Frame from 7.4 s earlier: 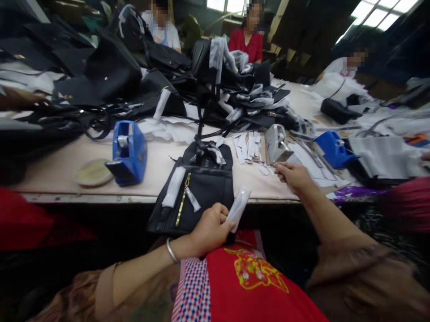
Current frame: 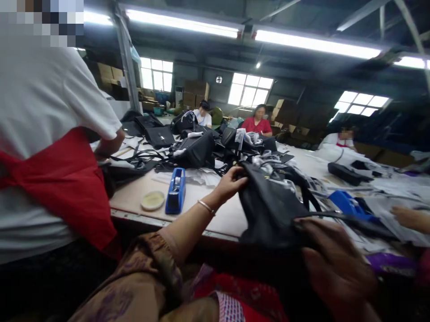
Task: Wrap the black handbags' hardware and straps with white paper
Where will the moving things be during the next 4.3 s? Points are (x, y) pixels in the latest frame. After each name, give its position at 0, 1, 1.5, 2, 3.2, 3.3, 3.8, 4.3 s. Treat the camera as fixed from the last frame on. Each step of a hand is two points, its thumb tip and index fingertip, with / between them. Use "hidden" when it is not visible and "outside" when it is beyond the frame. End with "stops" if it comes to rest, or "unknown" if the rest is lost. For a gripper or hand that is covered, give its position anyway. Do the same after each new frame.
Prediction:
black handbag with gold zipper and long strap: (272, 207) (243, 210) (237, 216) (236, 215) (225, 205) (223, 204) (226, 203) (226, 214)
left hand: (249, 177)/(247, 174) (222, 217)/(218, 211) (212, 213)/(213, 215) (221, 209)/(220, 206) (214, 208)/(216, 212) (213, 207)/(215, 211) (213, 206)/(215, 211) (208, 200)/(212, 203)

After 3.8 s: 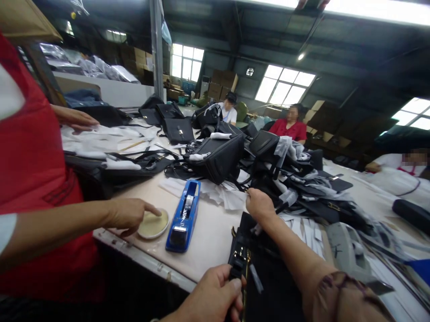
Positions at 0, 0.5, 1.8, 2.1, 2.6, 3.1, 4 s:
black handbag with gold zipper and long strap: (269, 282) outside outside outside outside outside outside
white paper sheet: hidden (256, 275) (253, 302) (246, 296) (248, 294) (251, 294) (251, 300)
left hand: (245, 283)/(245, 287) (244, 292)/(248, 288) (249, 275)/(228, 230) (243, 272)/(237, 262) (242, 271)/(238, 275) (239, 269)/(243, 260) (252, 291)/(254, 305)
right hand: (251, 196)/(248, 196) (264, 302)/(269, 295) (252, 291)/(238, 271) (247, 281)/(234, 264) (245, 269)/(232, 260) (245, 262)/(240, 262) (256, 296)/(248, 288)

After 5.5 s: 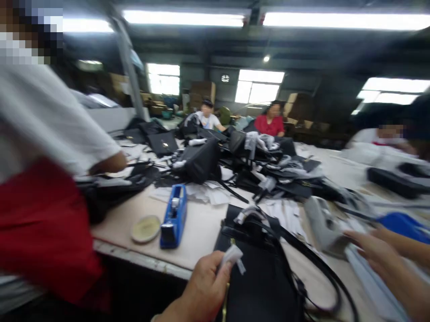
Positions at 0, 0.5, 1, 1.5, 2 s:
black handbag with gold zipper and long strap: (259, 268) (256, 280) (252, 293) (251, 285) (249, 295)

